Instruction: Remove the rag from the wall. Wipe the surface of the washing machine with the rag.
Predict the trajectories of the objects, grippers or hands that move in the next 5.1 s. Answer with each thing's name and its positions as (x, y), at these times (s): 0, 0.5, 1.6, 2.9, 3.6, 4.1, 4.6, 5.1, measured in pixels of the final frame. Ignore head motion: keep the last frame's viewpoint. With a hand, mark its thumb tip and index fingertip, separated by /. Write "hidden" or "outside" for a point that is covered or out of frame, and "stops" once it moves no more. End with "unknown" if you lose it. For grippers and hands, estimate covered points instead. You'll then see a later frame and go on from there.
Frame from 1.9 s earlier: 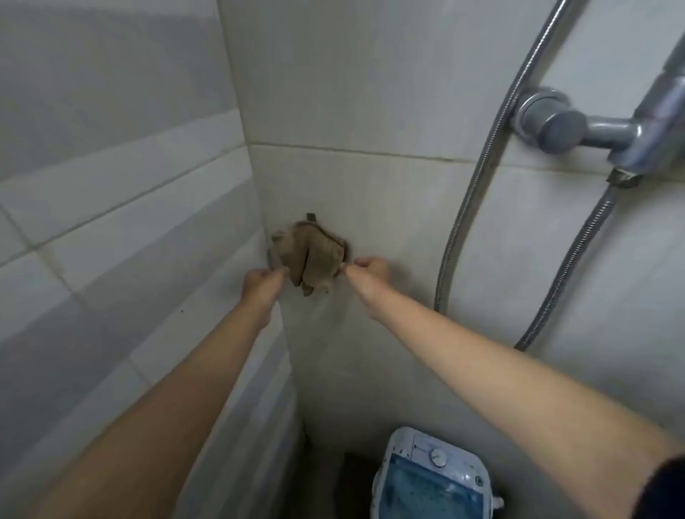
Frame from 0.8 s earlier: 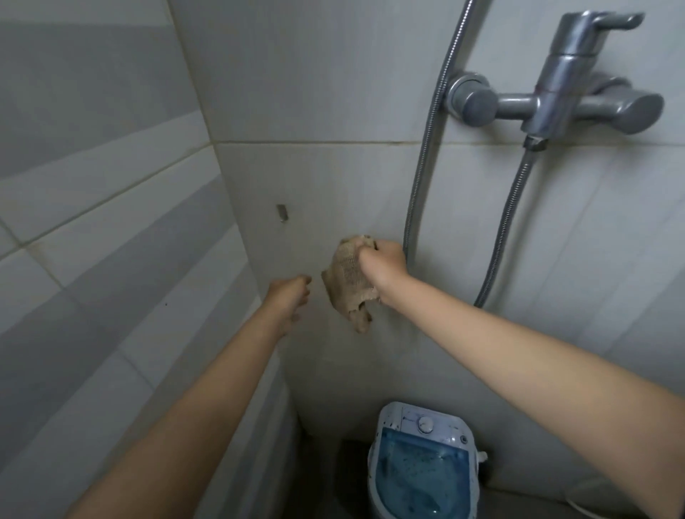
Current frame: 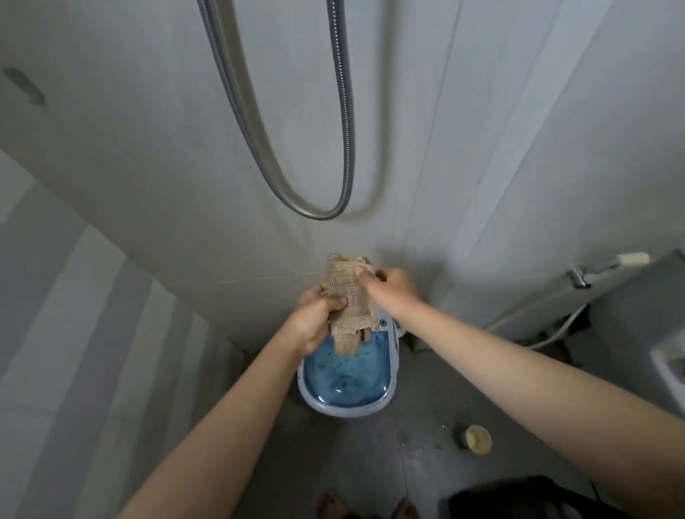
beige woven rag: (349, 302) (350, 325) (351, 389) (305, 315) (298, 345) (300, 389) (324, 415) (358, 419)
left hand: (343, 307)/(346, 291) (347, 321)/(345, 317) (343, 381)/(338, 367) (322, 412)/(295, 361) (320, 410)/(299, 358) (318, 411)/(302, 360) (320, 415)/(298, 359) (333, 420)/(308, 365)
right hand: (351, 265)/(361, 282) (354, 325)/(359, 315) (366, 369)/(351, 373) (320, 317)/(308, 306) (310, 348)/(300, 337) (312, 395)/(302, 385) (341, 417)/(323, 410) (384, 423)/(358, 422)

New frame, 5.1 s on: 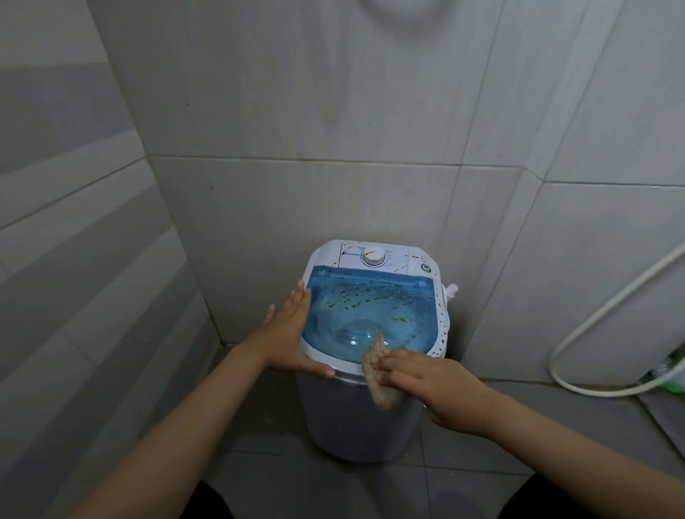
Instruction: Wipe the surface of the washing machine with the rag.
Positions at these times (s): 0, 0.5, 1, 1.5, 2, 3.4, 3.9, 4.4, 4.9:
beige woven rag: (379, 375) (445, 310) (423, 251) (446, 290) (444, 316) (415, 235) (400, 255) (400, 277) (368, 243)
left hand: (335, 373)/(308, 283) (355, 367)/(311, 287) stops
right hand: (426, 397)/(379, 383) (478, 325)/(443, 293) (433, 273)/(423, 240) (466, 313)/(444, 276) (471, 345)/(441, 302) (423, 252)/(420, 235) (417, 271)/(405, 250) (420, 283)/(397, 277) (383, 256)/(369, 232)

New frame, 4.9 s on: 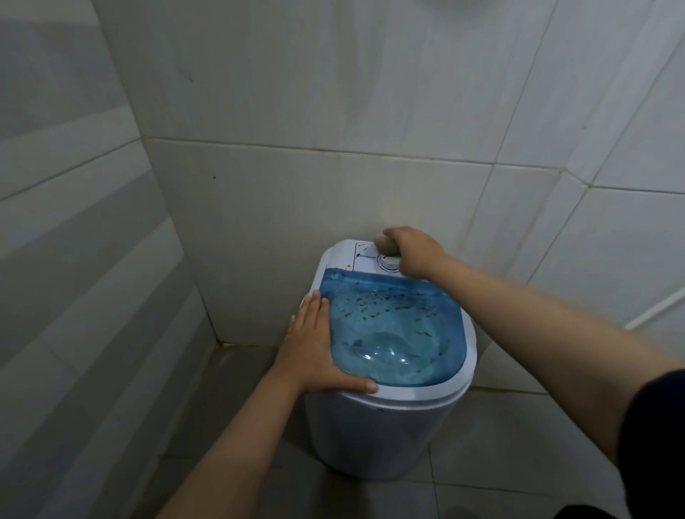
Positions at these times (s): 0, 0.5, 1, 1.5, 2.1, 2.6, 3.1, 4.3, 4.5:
beige woven rag: (385, 245) (390, 255) (435, 249) (381, 240) (367, 245) (353, 243) (328, 252) (358, 243) (365, 238)
right hand: (402, 260)/(387, 233) (414, 276)/(391, 252) (447, 264)/(443, 251) (394, 249)/(392, 244) (385, 253)/(377, 245) (367, 259)/(354, 244) (348, 271)/(320, 260) (373, 246)/(363, 237) (371, 258)/(356, 249)

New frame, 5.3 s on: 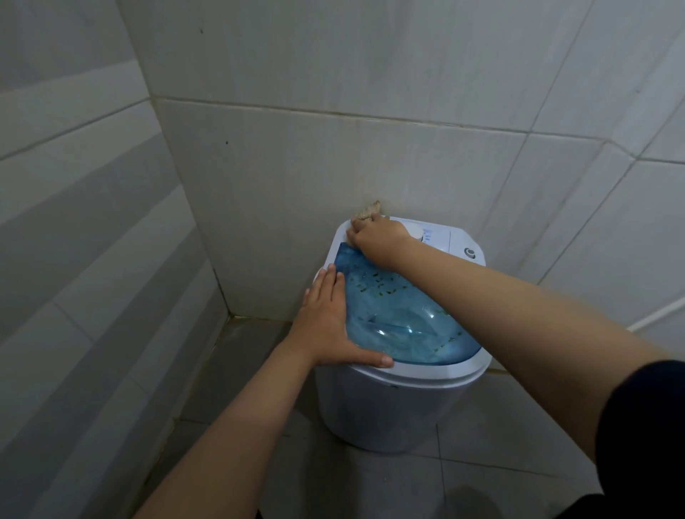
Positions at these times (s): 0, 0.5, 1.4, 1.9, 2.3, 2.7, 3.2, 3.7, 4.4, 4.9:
beige woven rag: (364, 220) (374, 250) (457, 268) (459, 321) (444, 332) (454, 307) (434, 244) (439, 284) (448, 361) (400, 245)
right hand: (370, 239)/(355, 226) (371, 252)/(370, 253) (476, 302)/(450, 263) (481, 368)/(452, 309) (450, 387)/(428, 331) (490, 321)/(441, 294) (448, 275)/(427, 247) (456, 319)/(429, 279) (478, 375)/(433, 351) (425, 257)/(400, 239)

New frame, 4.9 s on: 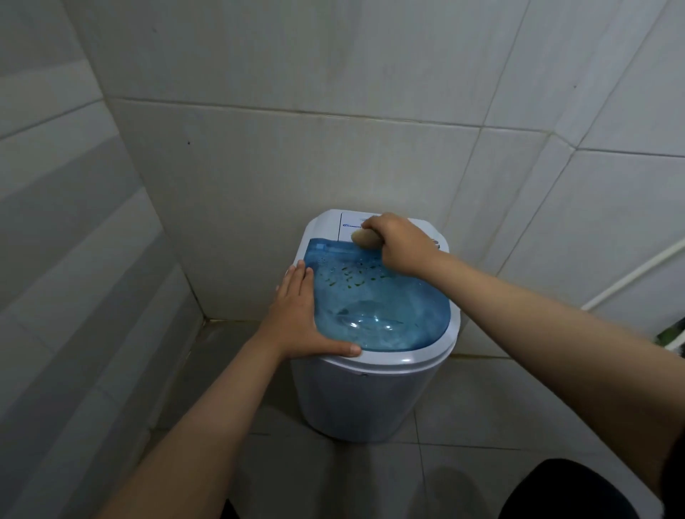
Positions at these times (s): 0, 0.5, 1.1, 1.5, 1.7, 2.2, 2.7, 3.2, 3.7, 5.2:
beige woven rag: (366, 239) (376, 256) (388, 304) (346, 217) (340, 226) (346, 261) (354, 309) (323, 230) (320, 248) (377, 302)
right hand: (390, 249)/(366, 232) (397, 276)/(373, 256) (394, 318)/(390, 299) (361, 224)/(352, 207) (358, 239)/(342, 226) (369, 273)/(350, 257) (374, 313)/(355, 299) (346, 239)/(329, 223) (342, 265)/(320, 245) (405, 306)/(365, 282)

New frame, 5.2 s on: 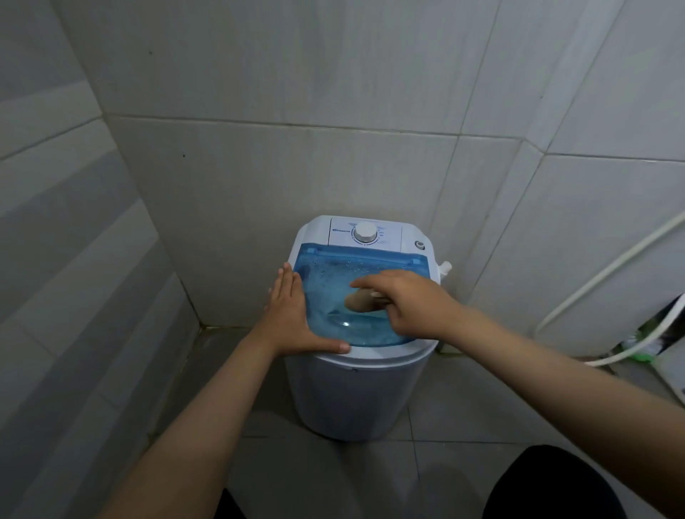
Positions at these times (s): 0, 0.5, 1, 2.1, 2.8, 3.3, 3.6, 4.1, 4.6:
beige woven rag: (365, 301) (362, 312) (393, 302) (357, 306) (374, 300) (363, 294) (382, 305) (441, 328) (411, 276)
left hand: (351, 347)/(296, 266) (349, 351)/(298, 265) (350, 351)/(299, 264) (349, 350)/(298, 265) (350, 349)/(298, 264) (350, 349)/(298, 265) (350, 349)/(297, 265) (353, 349)/(295, 265) (400, 296)/(378, 241)
right hand: (391, 303)/(353, 282) (382, 334)/(345, 329) (414, 303)/(385, 293) (347, 303)/(338, 296) (358, 297)/(362, 288) (375, 296)/(359, 284) (406, 313)/(378, 301) (440, 327)/(430, 312) (406, 261)/(408, 256)

